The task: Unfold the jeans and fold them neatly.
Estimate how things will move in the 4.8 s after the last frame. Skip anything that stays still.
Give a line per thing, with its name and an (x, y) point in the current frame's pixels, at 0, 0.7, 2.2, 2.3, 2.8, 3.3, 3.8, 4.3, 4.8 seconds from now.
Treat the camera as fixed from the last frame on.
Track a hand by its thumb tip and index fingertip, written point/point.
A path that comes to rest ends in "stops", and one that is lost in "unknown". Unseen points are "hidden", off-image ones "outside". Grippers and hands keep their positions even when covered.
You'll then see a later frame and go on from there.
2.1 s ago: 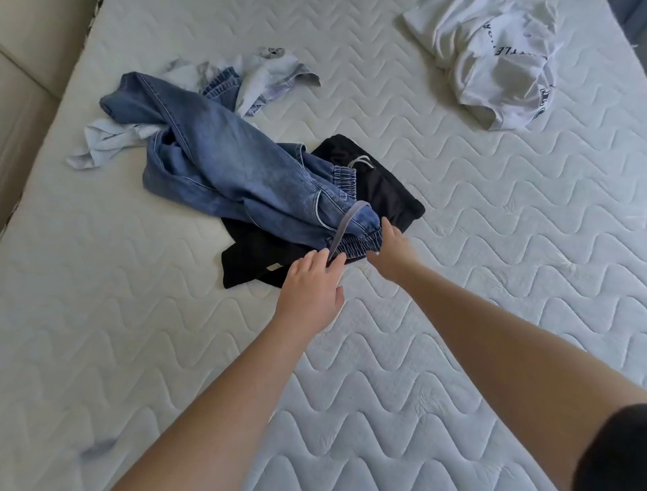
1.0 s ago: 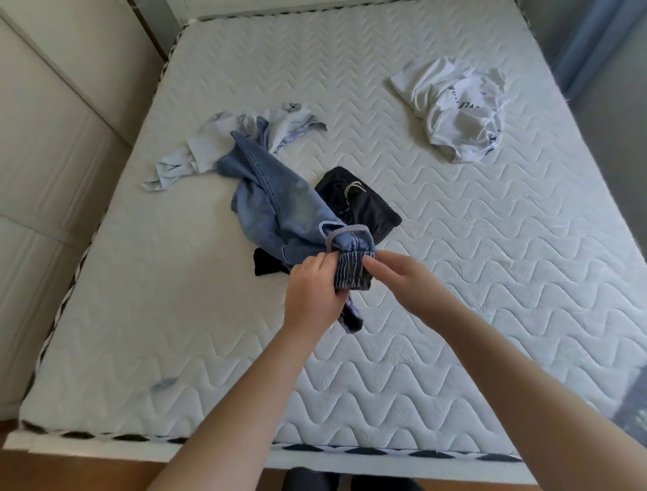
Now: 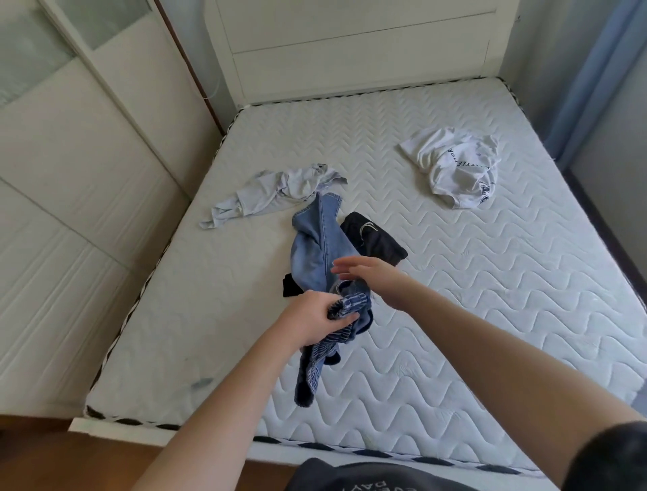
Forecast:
blue jeans with elastic waistband: (323, 268) (348, 276) (315, 262) (313, 244) (311, 170) (326, 180) (318, 258) (319, 276) (327, 278)
left hand: (357, 314)/(344, 320) (338, 239)/(310, 202) (196, 183)/(187, 166) (172, 153)/(172, 135) outside outside (108, 56)/outside (163, 144)/(136, 82) (161, 147)/(122, 83)
right hand: (351, 270)/(333, 268) (369, 310)/(361, 293) (414, 199)/(409, 210) (426, 160)/(413, 175) outside outside (418, 47)/outside (425, 133)/(459, 80) (449, 71)/(480, 78)

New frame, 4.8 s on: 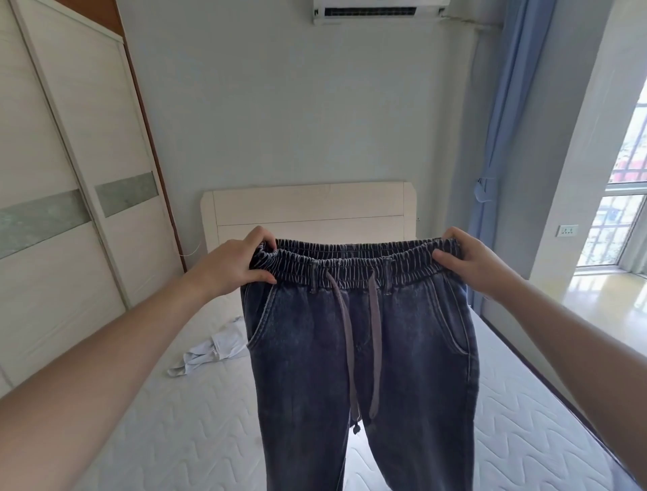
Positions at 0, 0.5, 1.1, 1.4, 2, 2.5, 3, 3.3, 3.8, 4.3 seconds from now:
blue jeans with elastic waistband: (362, 375) (372, 375) (370, 373) (369, 369) (361, 375) (342, 388) (367, 374) (371, 372) (393, 408) (443, 402)
left hand: (278, 281)/(270, 249) (287, 281)/(274, 271) (307, 246)/(305, 249) (346, 241)/(333, 256) (358, 244)/(337, 259) (330, 263)/(320, 271) (317, 286)/(310, 255) (357, 277)/(348, 192) (368, 302)/(367, 286) (417, 282)/(415, 268)
right hand: (429, 253)/(441, 256) (443, 250)/(449, 258) (434, 239)/(424, 252) (397, 232)/(397, 251) (385, 267)/(354, 255) (382, 270)/(378, 258) (376, 256)/(384, 245) (362, 255)/(380, 248) (418, 309)/(408, 304) (474, 363)/(453, 371)

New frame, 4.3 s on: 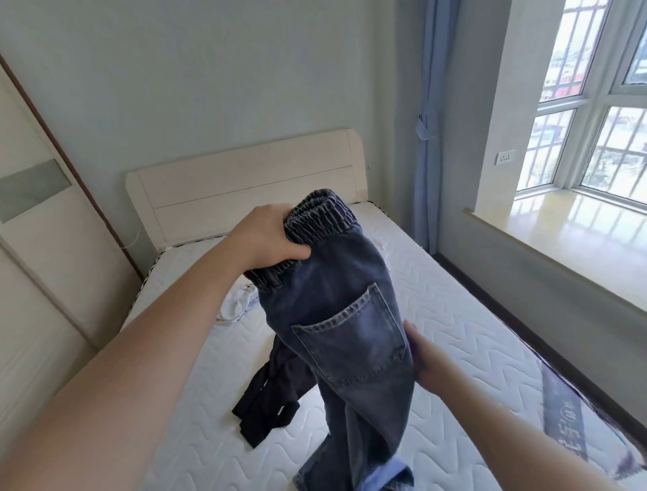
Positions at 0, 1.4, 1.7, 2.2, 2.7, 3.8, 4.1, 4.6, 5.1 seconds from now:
blue jeans with elastic waistband: (359, 370) (400, 400) (366, 432) outside outside (257, 485) (277, 485) (285, 486) (257, 461)
left hand: (307, 253)/(304, 237) (298, 468)/(291, 463) outside outside outside outside/(291, 488) outside/(332, 488) outside/(346, 476) (287, 465)/(294, 485)
right hand: (396, 319)/(379, 329) (405, 343)/(407, 360) (359, 372)/(362, 390) (288, 436)/(289, 452) (224, 442)/(230, 445) (372, 475)/(372, 475) (412, 478)/(430, 463) (405, 481)/(411, 473) (290, 467)/(282, 467)

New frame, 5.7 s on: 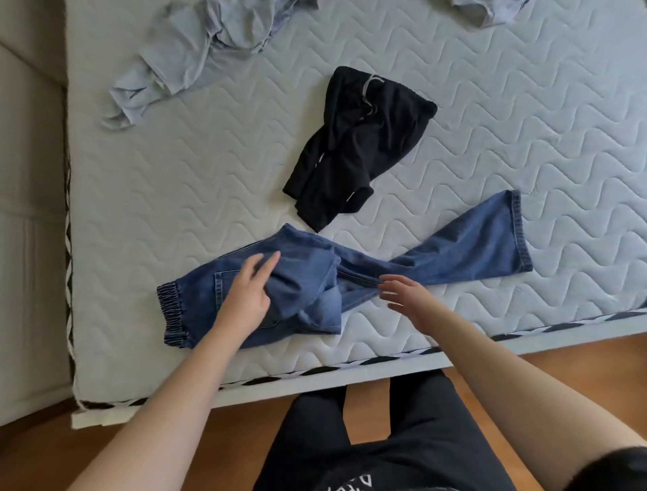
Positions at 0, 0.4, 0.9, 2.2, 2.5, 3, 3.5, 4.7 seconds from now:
blue jeans with elastic waistband: (323, 278) (348, 266) (373, 267) (402, 328) (452, 360) (517, 331) (534, 286) (450, 275)
left hand: (258, 292)/(276, 256) (365, 292)/(376, 274) (445, 278)/(455, 263) (521, 277)/(523, 280) (586, 255)/(574, 270) outside (619, 195)/(614, 201) (450, 257)/(449, 248)
right hand: (384, 287)/(377, 280) (443, 287)/(439, 279) (515, 262)/(527, 263) (575, 345)/(586, 340) (642, 353)/outside outside outside (562, 296)/(547, 295)

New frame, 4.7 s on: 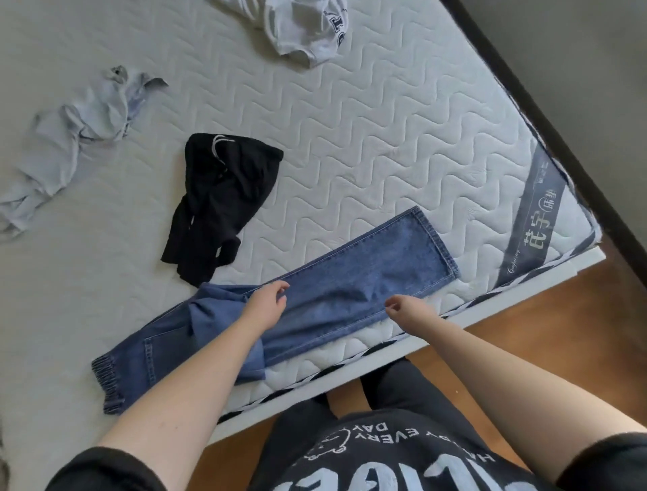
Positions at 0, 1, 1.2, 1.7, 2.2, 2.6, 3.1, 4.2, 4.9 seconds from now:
blue jeans with elastic waistband: (288, 314) (269, 318) (271, 316) (271, 308) (262, 310) (225, 335) (217, 350) (338, 299) (347, 302)
left hand: (282, 299)/(288, 288) (240, 299)/(247, 290) (244, 293)/(247, 288) (250, 295)/(243, 281) (209, 315)/(210, 313) (192, 330)/(184, 309) (233, 285)/(232, 271) (416, 206)/(409, 204) (415, 223)/(401, 210)
right hand: (390, 308)/(386, 306) (287, 281)/(284, 270) (292, 271)/(291, 268) (288, 273)/(283, 263) (222, 342)/(228, 326) (211, 333)/(216, 332) (255, 306)/(267, 307) (455, 273)/(465, 276) (440, 270)/(452, 270)

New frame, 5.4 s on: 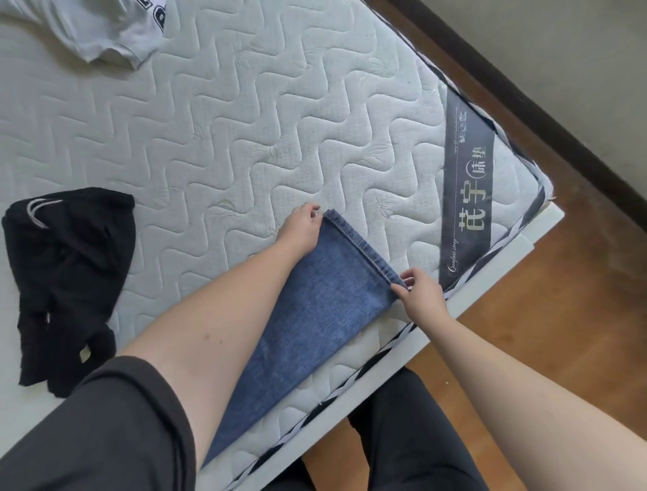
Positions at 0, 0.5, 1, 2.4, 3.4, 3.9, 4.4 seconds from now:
blue jeans with elastic waistband: (278, 354) (205, 379) (205, 379) (204, 398) (205, 409) (204, 411) (215, 395)
left hand: (316, 214)/(316, 210) (263, 330)/(266, 312) (142, 438)/(148, 413) (102, 388)/(91, 376) (125, 435)/(124, 424) (125, 431)/(99, 413) (131, 426)/(102, 411)
right hand: (391, 284)/(401, 281) (367, 339)/(373, 312) (232, 407)/(235, 375) (138, 374)/(146, 356) (160, 397)/(143, 370) (143, 423)/(134, 395) (180, 370)/(179, 336)

